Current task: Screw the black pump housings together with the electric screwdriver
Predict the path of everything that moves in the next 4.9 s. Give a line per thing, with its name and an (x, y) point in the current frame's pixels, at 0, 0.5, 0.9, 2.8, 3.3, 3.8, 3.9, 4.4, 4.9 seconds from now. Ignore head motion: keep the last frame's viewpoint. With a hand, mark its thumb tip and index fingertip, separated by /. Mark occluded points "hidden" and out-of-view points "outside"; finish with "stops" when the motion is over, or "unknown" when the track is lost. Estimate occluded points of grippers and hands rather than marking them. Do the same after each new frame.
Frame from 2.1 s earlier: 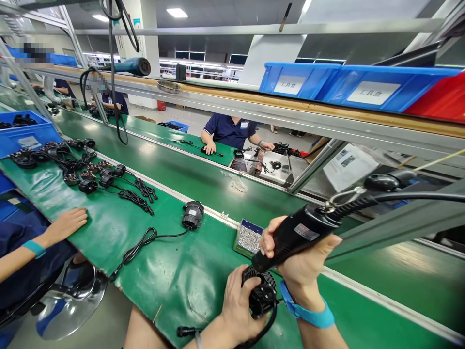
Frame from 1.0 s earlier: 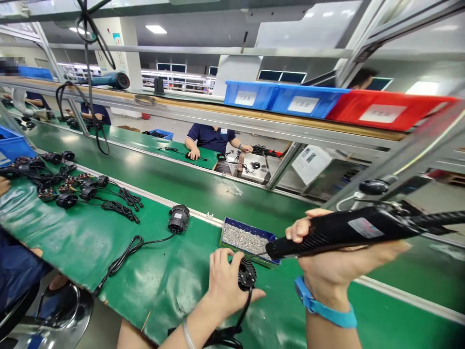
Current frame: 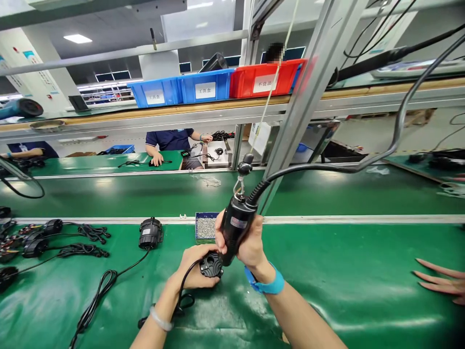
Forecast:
black electric screwdriver: (236, 225) (241, 232) (241, 221) (255, 198) stops
black pump housing with cord: (211, 265) (211, 267) (210, 261) (384, 238) stops
black pump housing with cord: (150, 234) (150, 234) (150, 234) hidden hidden (182, 309) (188, 310) (198, 262) (206, 272)
right hand: (264, 218)/(218, 229) (272, 224)/(223, 232) (249, 218)/(237, 211) (302, 248)/(298, 239) unknown

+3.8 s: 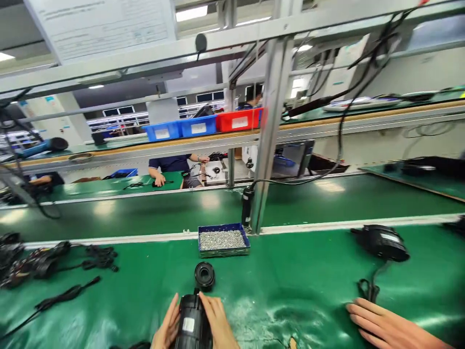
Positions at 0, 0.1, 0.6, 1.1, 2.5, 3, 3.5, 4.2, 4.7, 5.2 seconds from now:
black pump housing with cord: (190, 324) (195, 324) (200, 273) (209, 280) stops
left hand: outside/(180, 295) outside/(183, 293) (201, 252)/(200, 260) (206, 262)/(215, 263) (184, 268)/(187, 267) (190, 293)/(195, 292) (198, 285)/(199, 288) (203, 282)/(199, 290) (205, 282)/(194, 290) (199, 285)/(198, 289)
right hand: (190, 318)/(195, 274) (189, 315)/(194, 275) (206, 252)/(208, 269) (218, 253)/(218, 268) (218, 249)/(223, 250) (224, 246)/(225, 248) (227, 271)/(230, 272) (226, 288)/(219, 288) (226, 258)/(225, 264) (219, 247)/(225, 249)

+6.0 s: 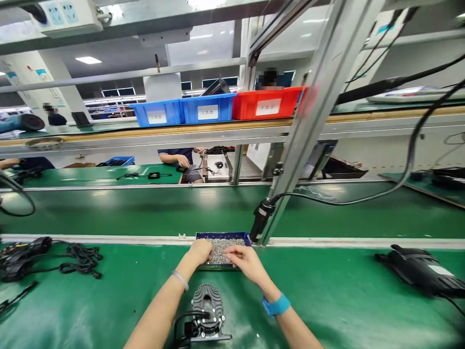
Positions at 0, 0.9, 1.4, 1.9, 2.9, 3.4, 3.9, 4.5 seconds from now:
left hand: (209, 257)/(210, 258) (193, 279)/(191, 276) (195, 287)/(198, 288) (191, 297)/(199, 290) (192, 285)/(197, 287) (192, 284)/(196, 287) (190, 299)/(199, 291) (209, 339)/(205, 295)
right hand: (224, 254)/(224, 255) (218, 289)/(213, 290) (215, 284)/(215, 288) (217, 306)/(212, 288) (217, 294)/(212, 282) (218, 294)/(212, 281) (218, 293)/(212, 281) (255, 229)/(268, 214)

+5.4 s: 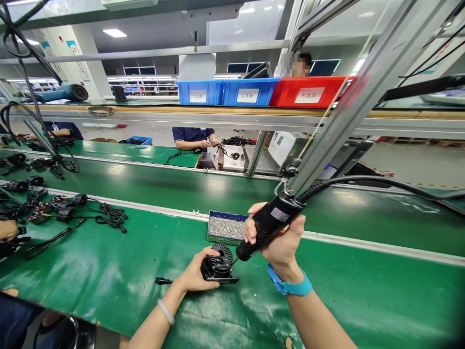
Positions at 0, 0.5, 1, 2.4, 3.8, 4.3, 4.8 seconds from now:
black electric screwdriver: (270, 223) (258, 225) (266, 226) (248, 207) (214, 218) (244, 217) (259, 237)
black pump housing with cord: (218, 265) (219, 266) (219, 266) (227, 272) (230, 277) (228, 273) (225, 268)
left hand: (218, 287)/(218, 257) (219, 288)/(219, 258) (223, 287)/(220, 256) (232, 292)/(224, 262) (233, 293)/(226, 265) (233, 291)/(225, 264) (230, 290)/(223, 260)
right hand: (306, 217)/(252, 213) (287, 222)/(240, 225) (304, 224)/(243, 222) (297, 200)/(232, 199) (243, 216)/(209, 221) (288, 215)/(232, 209) (295, 231)/(241, 222)

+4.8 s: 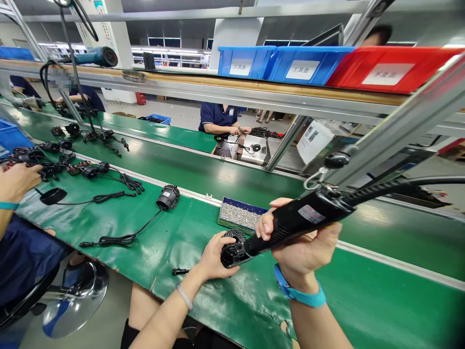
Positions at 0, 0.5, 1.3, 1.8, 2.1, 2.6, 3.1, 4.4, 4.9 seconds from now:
black electric screwdriver: (298, 221) (271, 221) (350, 214) (342, 218) (346, 221) (311, 214) (277, 208) (285, 217) (289, 219)
black pump housing with cord: (233, 249) (232, 252) (233, 227) (232, 224) (226, 245) (229, 239) stops
left hand: (235, 269)/(233, 242) (235, 270)/(235, 245) (237, 241)/(234, 217) (234, 237)/(231, 214) (220, 261)/(231, 236) (228, 249)/(243, 230) (235, 260)/(241, 236) stops
right hand: (343, 222)/(272, 206) (309, 219)/(248, 214) (429, 213)/(315, 197) (417, 221)/(312, 203) (428, 225)/(315, 206) (384, 213)/(293, 200) (323, 207)/(260, 199) (331, 214)/(264, 211) (331, 220)/(262, 208)

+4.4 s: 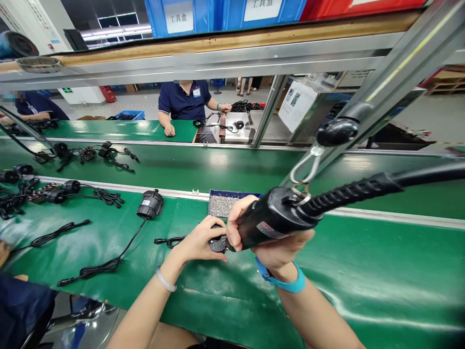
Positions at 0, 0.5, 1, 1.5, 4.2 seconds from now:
black electric screwdriver: (267, 221) (272, 224) (257, 224) (262, 222) (287, 194)
black pump housing with cord: (150, 205) (150, 205) (150, 205) (150, 205) (158, 215)
left hand: (229, 265)/(232, 238) (229, 265)/(231, 238) (230, 266)/(229, 241) (231, 265)/(232, 238) (149, 230)/(163, 200)
right hand: (325, 233)/(236, 225) (325, 242)/(235, 221) (292, 237)/(230, 226) (317, 229)/(238, 221) (225, 261)/(220, 255)

